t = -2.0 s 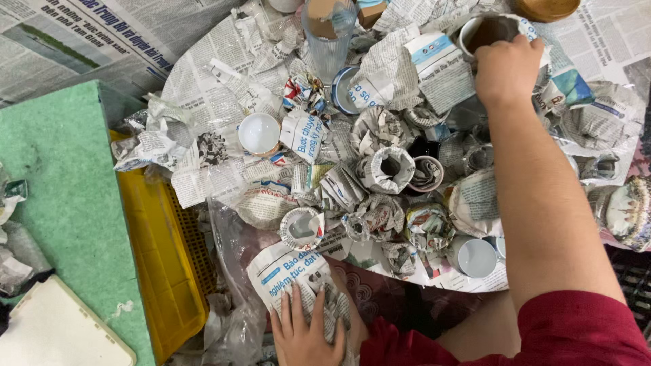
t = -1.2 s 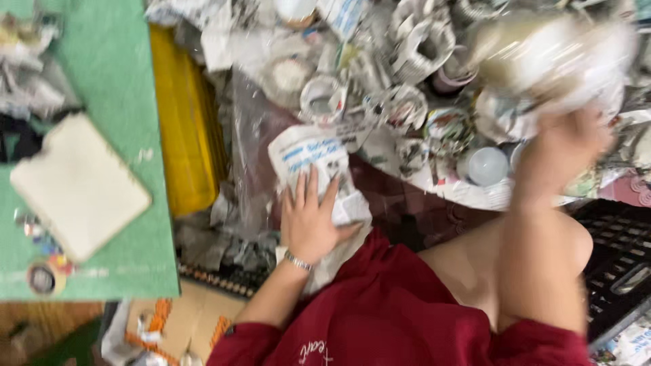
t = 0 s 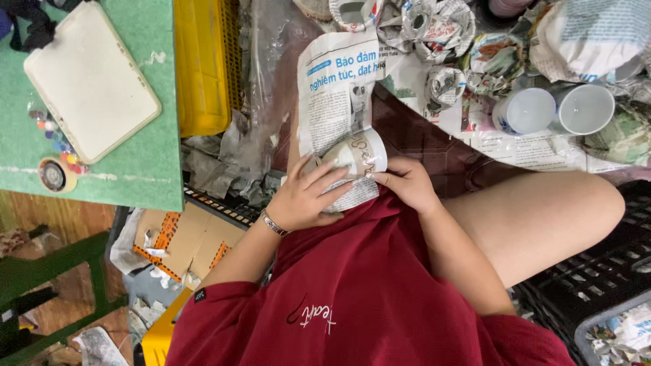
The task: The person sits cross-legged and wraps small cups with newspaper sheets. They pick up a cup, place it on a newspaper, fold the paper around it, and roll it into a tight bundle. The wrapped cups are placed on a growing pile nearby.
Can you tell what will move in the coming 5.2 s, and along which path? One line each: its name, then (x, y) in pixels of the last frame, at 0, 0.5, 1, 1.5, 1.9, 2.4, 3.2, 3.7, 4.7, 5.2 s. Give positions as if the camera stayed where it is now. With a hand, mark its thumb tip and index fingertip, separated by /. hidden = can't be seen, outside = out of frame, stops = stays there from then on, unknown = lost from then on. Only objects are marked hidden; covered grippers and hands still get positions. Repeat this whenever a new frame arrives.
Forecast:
brown and white paper cup: (355, 157) (358, 153) (353, 147) (353, 147) (352, 168) (359, 167) (356, 174) (358, 160) (363, 165) (358, 159)
newspaper sheet with blue headline: (339, 107) (334, 106) (338, 100) (334, 108) (347, 131) (348, 127) (342, 144) (350, 136) (355, 146) (354, 147)
left hand: (341, 217)/(353, 184) (334, 206)/(342, 183) (332, 167)/(323, 162) (322, 161)/(313, 140) (324, 163)/(310, 142) (360, 191)/(361, 153) (353, 189)/(339, 164) (359, 198)/(363, 172) (362, 188)/(358, 146) (353, 191)/(361, 150)
right hand: (375, 179)/(373, 171) (376, 178)/(371, 168) (369, 184)/(375, 163) (371, 171)/(377, 166) (381, 164)/(379, 172) (384, 164)/(395, 145) (368, 199)/(370, 150) (368, 184)/(371, 139) (373, 188)/(377, 144) (371, 184)/(372, 136)

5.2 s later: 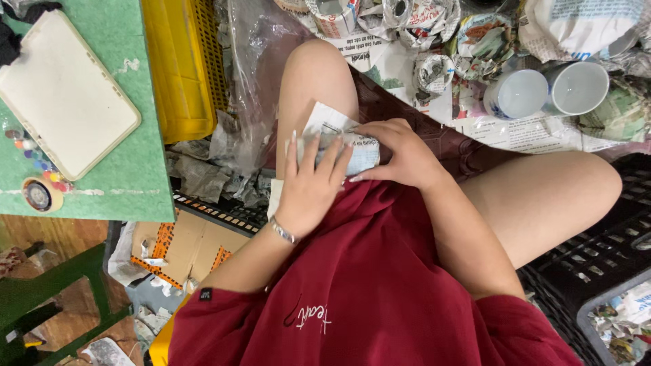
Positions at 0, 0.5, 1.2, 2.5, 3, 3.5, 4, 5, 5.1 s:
brown and white paper cup: (346, 155) (348, 145) (374, 161) (401, 149) (405, 146) (407, 155) (407, 147) stops
newspaper sheet with blue headline: (341, 142) (350, 142) (382, 167) (403, 148) (407, 144) (410, 154) (412, 147) stops
left hand: (343, 188)/(347, 145) (345, 164)/(343, 118) (358, 149)/(371, 131) (411, 170)/(407, 132) (411, 164)/(396, 125) (410, 172)/(405, 130) (403, 159)/(403, 124) (390, 145)/(401, 122) (388, 148)/(400, 121)
right hand: (361, 179)/(358, 130) (365, 177)/(374, 119) (408, 144)/(382, 159) (405, 164)/(411, 141) (412, 155)/(410, 156) (413, 183)/(422, 170) (420, 159)/(426, 155) (423, 138)/(431, 132) (423, 136)/(431, 133)

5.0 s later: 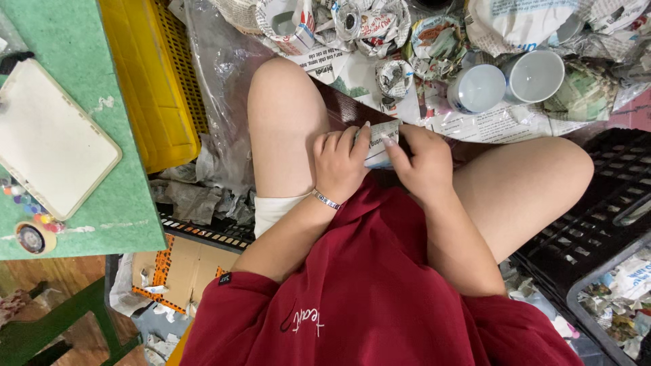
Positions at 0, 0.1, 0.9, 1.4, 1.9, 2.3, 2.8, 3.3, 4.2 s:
brown and white paper cup: (376, 145) (375, 144) (382, 136) (393, 129) (295, 160) (301, 167) (298, 164) (303, 160) (294, 165)
newspaper sheet with blue headline: (380, 144) (380, 143) (378, 136) (384, 122) (295, 160) (301, 167) (298, 166) (303, 160) (293, 165)
left hand: (362, 148)/(368, 125) (362, 150)/(368, 124) (361, 159)/(356, 110) (381, 179)/(370, 119) (319, 169)/(288, 135) (327, 174)/(304, 140) (325, 167)/(304, 137) (330, 169)/(297, 155) (320, 159)/(311, 146)
right hand: (391, 138)/(399, 131) (391, 136)/(398, 131) (390, 139)/(403, 116) (398, 159)/(428, 133) (327, 185)/(321, 130) (311, 177)/(289, 152) (300, 171)/(287, 152) (312, 162)/(320, 117) (272, 191)/(277, 123)

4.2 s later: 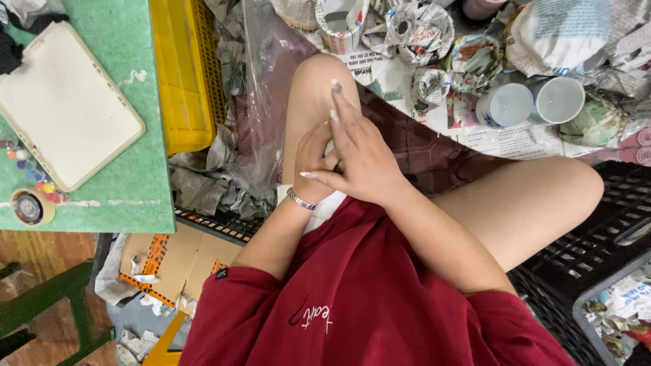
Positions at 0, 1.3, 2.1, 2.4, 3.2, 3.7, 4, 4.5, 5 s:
brown and white paper cup: (334, 153) (348, 146) (358, 140) (372, 146) (405, 135) outside outside outside outside
newspaper sheet with blue headline: (333, 153) (347, 146) (356, 140) (371, 147) (408, 138) outside outside outside outside
left hand: (353, 152)/(349, 138) (360, 151)/(347, 123) (369, 144)/(352, 116) (377, 171)/(377, 120) (418, 132)/(414, 100) outside outside outside outside
right hand: (309, 175)/(333, 107) (355, 136)/(356, 95) (369, 124)/(369, 90) (393, 124)/(395, 98) (442, 120)/(439, 93) (480, 110)/(457, 89) (475, 113)/(450, 94) (477, 112)/(447, 96) (464, 115)/(441, 99)

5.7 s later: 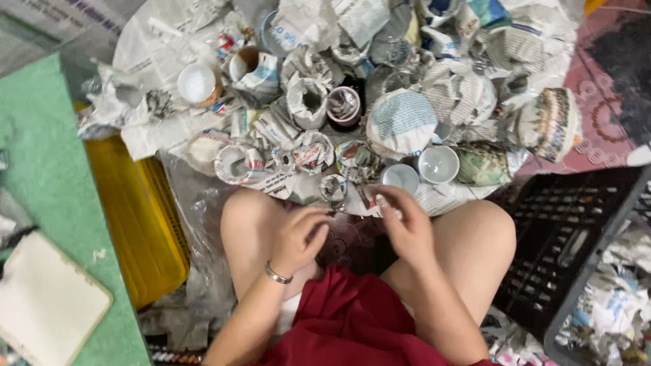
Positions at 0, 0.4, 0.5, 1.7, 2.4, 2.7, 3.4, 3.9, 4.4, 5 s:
newspaper sheet with black and blue print: (277, 127) (277, 127) (277, 127) (277, 127) (277, 127) (277, 127) (345, 196) (332, 217) (352, 206) (333, 235)
left hand: (327, 222)/(328, 216) (336, 222)/(336, 218) (337, 224)/(338, 220) (321, 214)/(323, 210) (331, 213)/(334, 207) (330, 212)/(334, 207) (322, 229)/(319, 191) (331, 217)/(327, 201) (328, 211)/(326, 207) (332, 228)/(323, 215)
right hand: (384, 205)/(381, 189) (468, 166)/(476, 149) (459, 164)/(463, 151) (429, 50)/(431, 29) (283, 115)/(286, 105) (289, 115)/(292, 105) (364, 197)/(370, 188) (337, 250)/(346, 201) (377, 207)/(372, 208) (341, 253)/(341, 205)

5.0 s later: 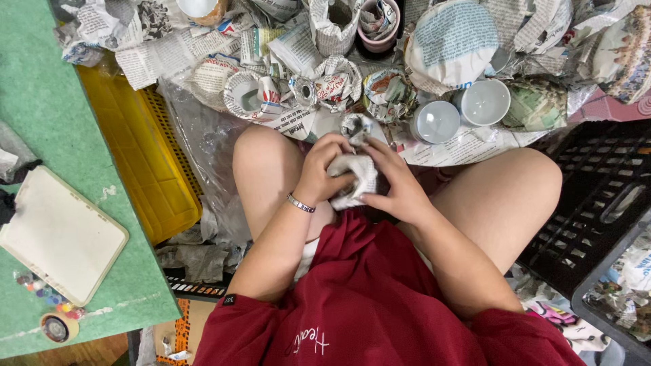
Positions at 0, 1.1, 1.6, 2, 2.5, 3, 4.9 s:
newspaper sheet with black and blue print: (353, 180) (358, 162) (360, 186) (358, 179) (368, 174) (339, 167) (268, 183)
left hand: (353, 172)/(344, 158) (340, 161)/(345, 145) (341, 185)/(346, 170) (344, 174)/(329, 149) (385, 206)/(373, 178) (305, 186)/(298, 181) (300, 199)/(281, 168)
right hand: (362, 199)/(365, 146) (372, 174)/(385, 135) (375, 170)/(366, 156) (372, 173)/(377, 176) (389, 156)/(390, 174) (397, 163)/(391, 160) outside

